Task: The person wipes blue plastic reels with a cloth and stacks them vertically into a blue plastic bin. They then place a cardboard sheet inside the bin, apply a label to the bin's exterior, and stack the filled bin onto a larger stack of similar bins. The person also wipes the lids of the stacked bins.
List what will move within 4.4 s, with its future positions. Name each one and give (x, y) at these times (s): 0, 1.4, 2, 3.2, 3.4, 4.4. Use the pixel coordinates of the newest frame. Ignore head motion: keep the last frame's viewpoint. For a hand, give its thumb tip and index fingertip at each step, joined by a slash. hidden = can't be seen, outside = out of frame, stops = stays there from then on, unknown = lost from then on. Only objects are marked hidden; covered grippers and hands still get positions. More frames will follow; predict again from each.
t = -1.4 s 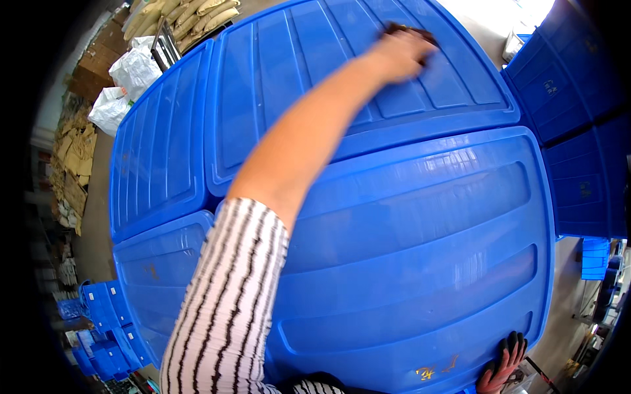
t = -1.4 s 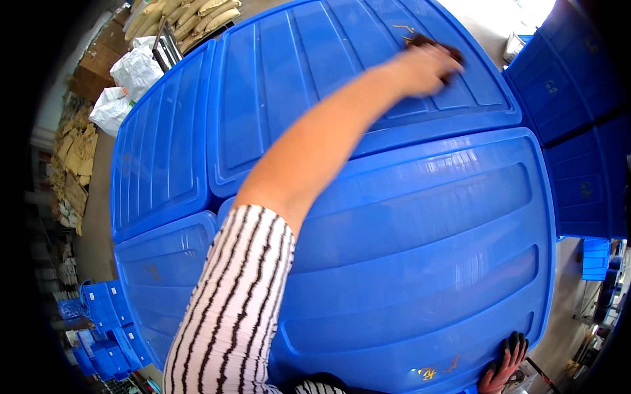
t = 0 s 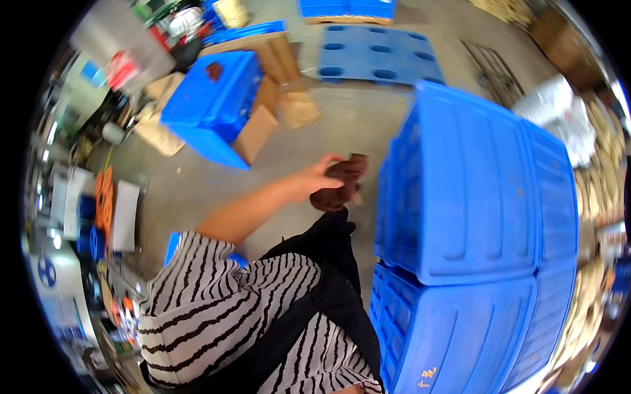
dark brown cloth: (339, 183) (179, 93) hidden hidden hidden hidden
open blue plastic bin: hidden (198, 277) (198, 277) (150, 236) (138, 226) (136, 262)
left hand: (345, 184)/(350, 163) (273, 330)/(279, 336) (229, 265)/(234, 268) (175, 229)/(179, 233) (171, 232)/(174, 237) (155, 269)/(160, 268)
right hand: (419, 386)/(430, 393) (234, 149)/(239, 147) (202, 243)/(211, 244) (138, 225)/(138, 220) (130, 220)/(126, 218) (123, 273)/(125, 276)

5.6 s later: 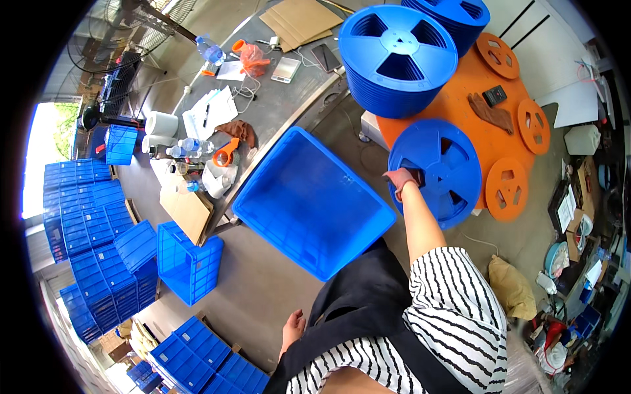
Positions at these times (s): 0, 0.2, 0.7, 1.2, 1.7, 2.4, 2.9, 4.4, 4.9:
stack of blue plastic reels: (435, 173) (430, 175) (439, 184) (435, 232) (513, 207) (521, 198) (457, 225) (407, 238) (367, 246)
reddish-brown cloth: (491, 112) (491, 112) (491, 112) (491, 112) (491, 112) (479, 125) (441, 213) (300, 300) (306, 266)
left hand: (303, 319)/(300, 311) (307, 323)/(303, 315) (301, 303)/(298, 295) (301, 260)/(298, 249) (435, 157)/(437, 149) (480, 126)/(479, 125) (442, 250)/(446, 235) (288, 297)/(290, 281) (302, 262)/(300, 260)
right hand: (381, 183)/(386, 173) (378, 177)/(397, 173) (418, 203)/(421, 192) (509, 279)/(496, 255) (551, 247)/(541, 228) (564, 233)/(552, 216) (525, 241)/(498, 225) (440, 241)/(422, 235) (380, 256)/(374, 253)

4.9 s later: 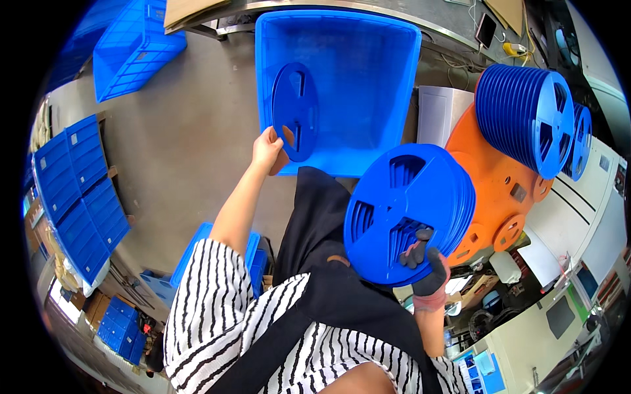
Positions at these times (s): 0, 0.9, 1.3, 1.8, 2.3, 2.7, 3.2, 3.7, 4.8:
stack of blue plastic reels: (408, 214) (405, 207) (414, 217) (428, 224) (426, 223) (408, 215) (422, 216) (427, 207) (421, 217)
reddish-brown cloth: (282, 150) (319, 141) (357, 203) (352, 208) (284, 209) (292, 161) (347, 154) (373, 216) (294, 175)
blue plastic reel: (295, 111) (337, 106) (337, 106) (337, 106) (337, 106) (337, 106) hidden hidden hidden
blue plastic reel: hidden hidden (416, 222) (416, 228) (325, 152) (294, 119) (349, 113) stops
blue plastic reel: hidden hidden hidden hidden hidden hidden hidden (430, 216) (301, 135)
left hand: (279, 140)/(278, 135) (309, 169)/(321, 149) (333, 241)/(358, 228) (324, 234)/(341, 224) (272, 198)/(277, 181) (294, 149)/(290, 137) (331, 159)/(336, 142) (342, 243)/(369, 234) (286, 161)/(281, 146)
right hand: (436, 248)/(422, 234) (470, 259)/(460, 246) (484, 262)/(474, 248) (492, 254)/(472, 229) (460, 243)/(447, 227) (438, 234)/(426, 220) (474, 261)/(458, 247) (496, 261)/(482, 248) (453, 235)/(438, 220)

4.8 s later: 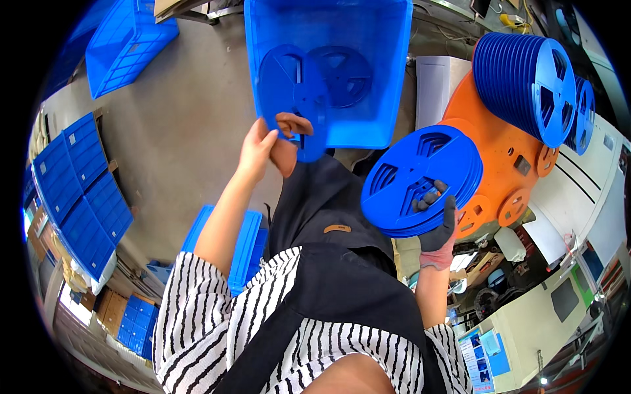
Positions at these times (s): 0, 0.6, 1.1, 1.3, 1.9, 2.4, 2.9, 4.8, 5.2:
stack of blue plastic reels: (421, 180) (419, 177) (417, 169) (422, 172) (442, 184) (430, 179) (421, 167) (430, 180) (430, 170)
reddish-brown cloth: (287, 143) (339, 120) (359, 173) (357, 166) (289, 180) (298, 142) (297, 126) (291, 151) (327, 114)
blue plastic reel: (293, 102) (341, 79) hidden hidden hidden hidden hidden hidden hidden
blue plastic reel: hidden hidden (415, 169) (410, 171) (340, 127) (291, 83) (346, 82) hidden hidden
blue plastic reel: hidden hidden hidden hidden hidden hidden hidden (300, 104) (347, 89)
left hand: (279, 131)/(274, 117) (321, 136)/(330, 116) (336, 200)/(361, 192) (334, 195)/(353, 184) (279, 169)/(289, 155) (297, 116)/(292, 108) (295, 136)/(297, 113) (285, 139)/(277, 126) (318, 117)/(319, 102)
right hand: (456, 198)/(440, 183) (488, 225)/(468, 208) (497, 212)/(482, 193) (499, 201)/(474, 176) (479, 203)/(459, 188) (468, 207)/(447, 188) (485, 225)/(472, 207) (469, 212)/(455, 195) (482, 219)/(464, 203)

